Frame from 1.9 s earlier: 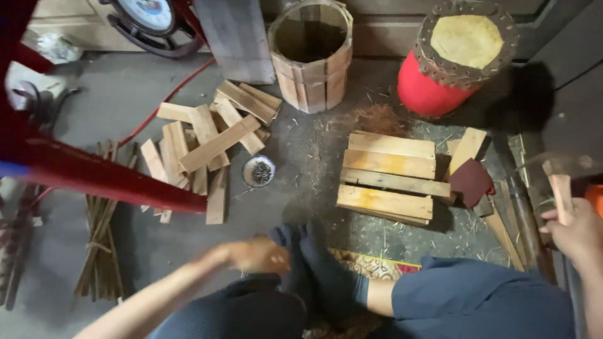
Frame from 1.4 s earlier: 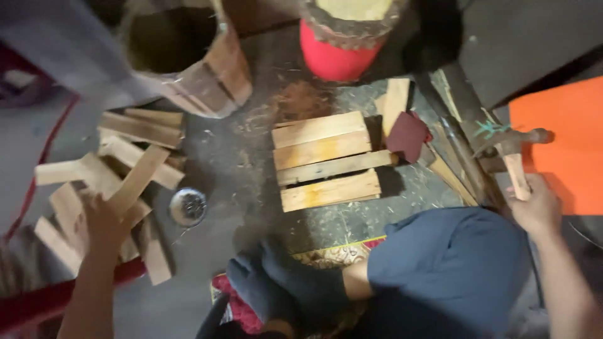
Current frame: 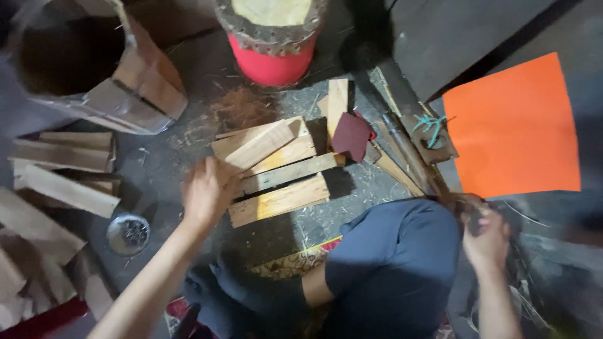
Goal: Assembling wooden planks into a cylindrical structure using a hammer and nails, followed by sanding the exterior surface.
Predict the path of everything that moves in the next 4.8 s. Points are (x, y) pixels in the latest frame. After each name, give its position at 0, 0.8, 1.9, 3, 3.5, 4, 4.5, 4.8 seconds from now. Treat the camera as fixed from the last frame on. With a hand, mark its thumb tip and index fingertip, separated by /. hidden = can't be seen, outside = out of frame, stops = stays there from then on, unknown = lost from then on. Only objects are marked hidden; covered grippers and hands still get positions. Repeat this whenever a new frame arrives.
claw hammer with wooden handle: (470, 211) (455, 223) stops
loose wooden plank: (254, 151) (215, 170) (316, 162) stops
sandpaper piece, maroon with printed grey back: (352, 137) (352, 142) (253, 165) (385, 149) (383, 134) (226, 212) (242, 225) (240, 233)
taped wooden plank cylinder: (99, 68) (99, 68) (74, 109) (211, 154) (210, 158) (223, 176) (223, 185) (220, 183)
left hand: (238, 180)/(216, 167) (218, 180)/(193, 160) (112, 131)/(91, 126) (202, 211)/(202, 204) (210, 217)/(214, 210) (217, 228)/(190, 200) (217, 231)/(194, 204) (213, 229)/(194, 204)
right hand: (463, 218)/(482, 217) (350, 150)/(370, 131) (255, 162)/(252, 145) (386, 145)/(394, 147) (381, 136)/(387, 130) (252, 192)/(215, 176) (264, 226)/(242, 196) (253, 231)/(238, 205)

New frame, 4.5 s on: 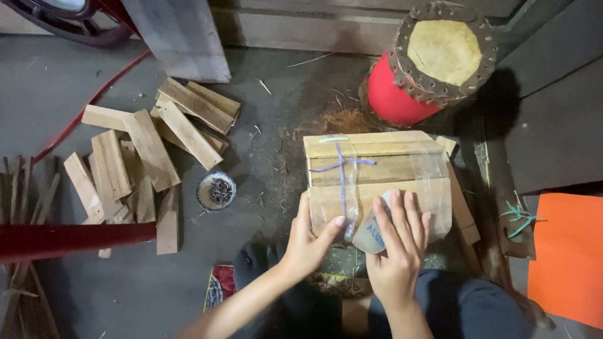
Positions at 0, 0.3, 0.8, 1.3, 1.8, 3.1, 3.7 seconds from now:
sandpaper piece, maroon with printed grey back: (379, 228) (378, 235) (372, 232) (368, 245) (390, 236) (375, 223) (409, 239)
left hand: (339, 222)/(327, 190) (338, 218)/(328, 189) (337, 218)/(328, 190) (338, 217)/(328, 189) (334, 217)/(324, 188) (332, 215)/(327, 190) (331, 212)/(327, 189)
right hand: (373, 236)/(376, 201) (363, 235)/(369, 208) (375, 230)/(366, 201) (363, 234)/(359, 213) (380, 222)/(387, 196) (381, 227)/(369, 188) (396, 225)/(404, 200)

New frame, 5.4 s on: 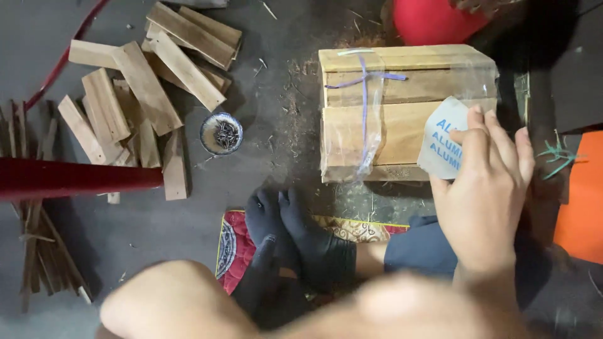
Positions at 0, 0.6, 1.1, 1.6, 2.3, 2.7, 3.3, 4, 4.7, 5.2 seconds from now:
sandpaper piece, maroon with printed grey back: (449, 139) (421, 171) (406, 176) (411, 147) (435, 142) (447, 140) (439, 152) (417, 165) stops
taped wooden plank cylinder: (407, 113) (402, 117) (399, 121) (399, 119) (396, 105) (397, 97) (398, 104) (398, 109) stops
small bowl of nails: (221, 134) (221, 134) (221, 134) (221, 134) (221, 134) (221, 134) (221, 134) (221, 134) (224, 129) (271, 114)
left hand: (458, 230)/(442, 209) (379, 140)/(326, 80) (362, 144)/(364, 97) (360, 143)/(360, 97) (362, 152)/(359, 104) (359, 153)/(355, 105) (359, 155)/(359, 105) (370, 161)/(358, 109) (244, 142)/(204, 112) (292, 131)/(266, 92)
right hand: (440, 166)/(466, 122) (415, 197)/(406, 146) (392, 193)/(391, 150) (395, 174)/(391, 129) unknown

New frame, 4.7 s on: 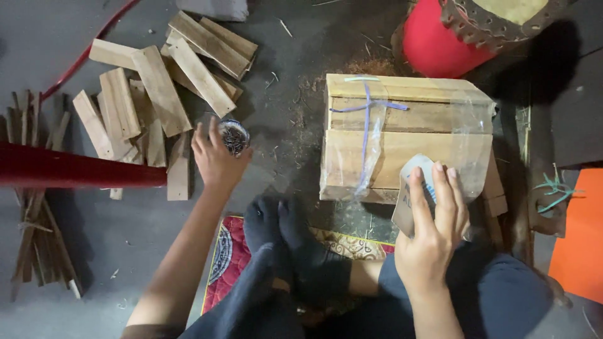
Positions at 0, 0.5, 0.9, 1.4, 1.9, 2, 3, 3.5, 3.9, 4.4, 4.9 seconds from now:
sandpaper piece, maroon with printed grey back: (416, 193) (420, 191) (418, 188) (412, 198) (424, 199) (427, 206) (420, 203) (413, 211) (409, 208) (420, 190) (414, 196)
taped wooden plank cylinder: (407, 137) (407, 137) (407, 137) (403, 142) (407, 151) (407, 151) (407, 151) (404, 150) (409, 152) stops
small bowl of nails: (231, 137) (278, 127) (295, 124) stops
left hand: (249, 151)/(213, 119) (297, 144)/(276, 104) (297, 128)/(276, 91) (369, 171)/(334, 139) (370, 187)/(333, 148) (339, 148)/(308, 94) (364, 153)/(312, 128) (356, 147)/(347, 161) (353, 144)/(352, 155) (357, 144)/(353, 156) (364, 141)/(355, 151)
right hand: (412, 211)/(411, 173) (410, 206)/(412, 171) (412, 211)/(417, 167) (418, 214)/(415, 176) (417, 220)/(428, 180) (427, 224)/(432, 185) (415, 231)/(420, 187) (400, 231)/(408, 193) (390, 221)/(403, 188) (401, 200)/(411, 172) (423, 201)/(417, 169)

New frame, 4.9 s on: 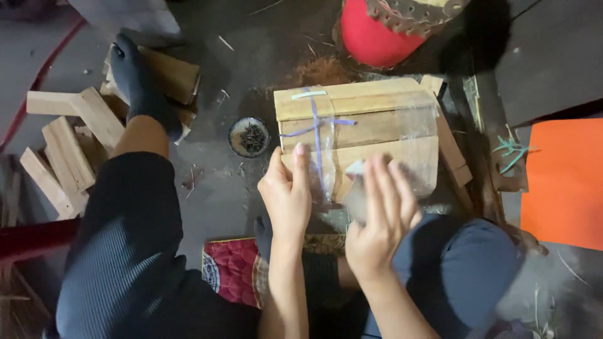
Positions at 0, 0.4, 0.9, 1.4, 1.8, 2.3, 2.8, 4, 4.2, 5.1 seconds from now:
sandpaper piece, maroon with printed grey back: (364, 188) (368, 186) (371, 192) (370, 188) (358, 212) (354, 198) (357, 192) (347, 198) (345, 185) (352, 201)
right hand: (373, 191)/(360, 162) (366, 192)/(354, 165) (367, 200)/(379, 194) (364, 202)/(374, 191) (352, 226)/(354, 189) (345, 211)/(352, 173) (360, 202)/(359, 160) (353, 203)/(337, 175) (354, 190)/(340, 160) (351, 217)/(347, 178)

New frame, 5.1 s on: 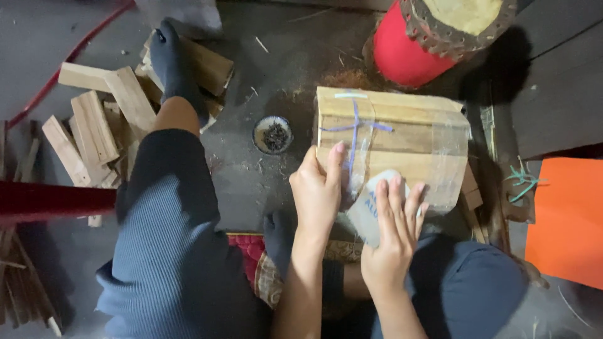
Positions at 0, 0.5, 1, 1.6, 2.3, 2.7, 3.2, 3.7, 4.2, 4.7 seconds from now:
sandpaper piece, maroon with printed grey back: (380, 207) (382, 210) (379, 207) (378, 210) (389, 190) (376, 210) (379, 210) (377, 208) (379, 208) (380, 205)
right hand: (376, 223)/(380, 184) (381, 223)/(385, 186) (388, 216)/(384, 179) (376, 220)/(381, 186) (393, 208)/(396, 163) (374, 219)/(379, 186) (384, 215)/(378, 185) (382, 212)/(374, 185) (376, 218)/(379, 186) (383, 220)/(381, 183)

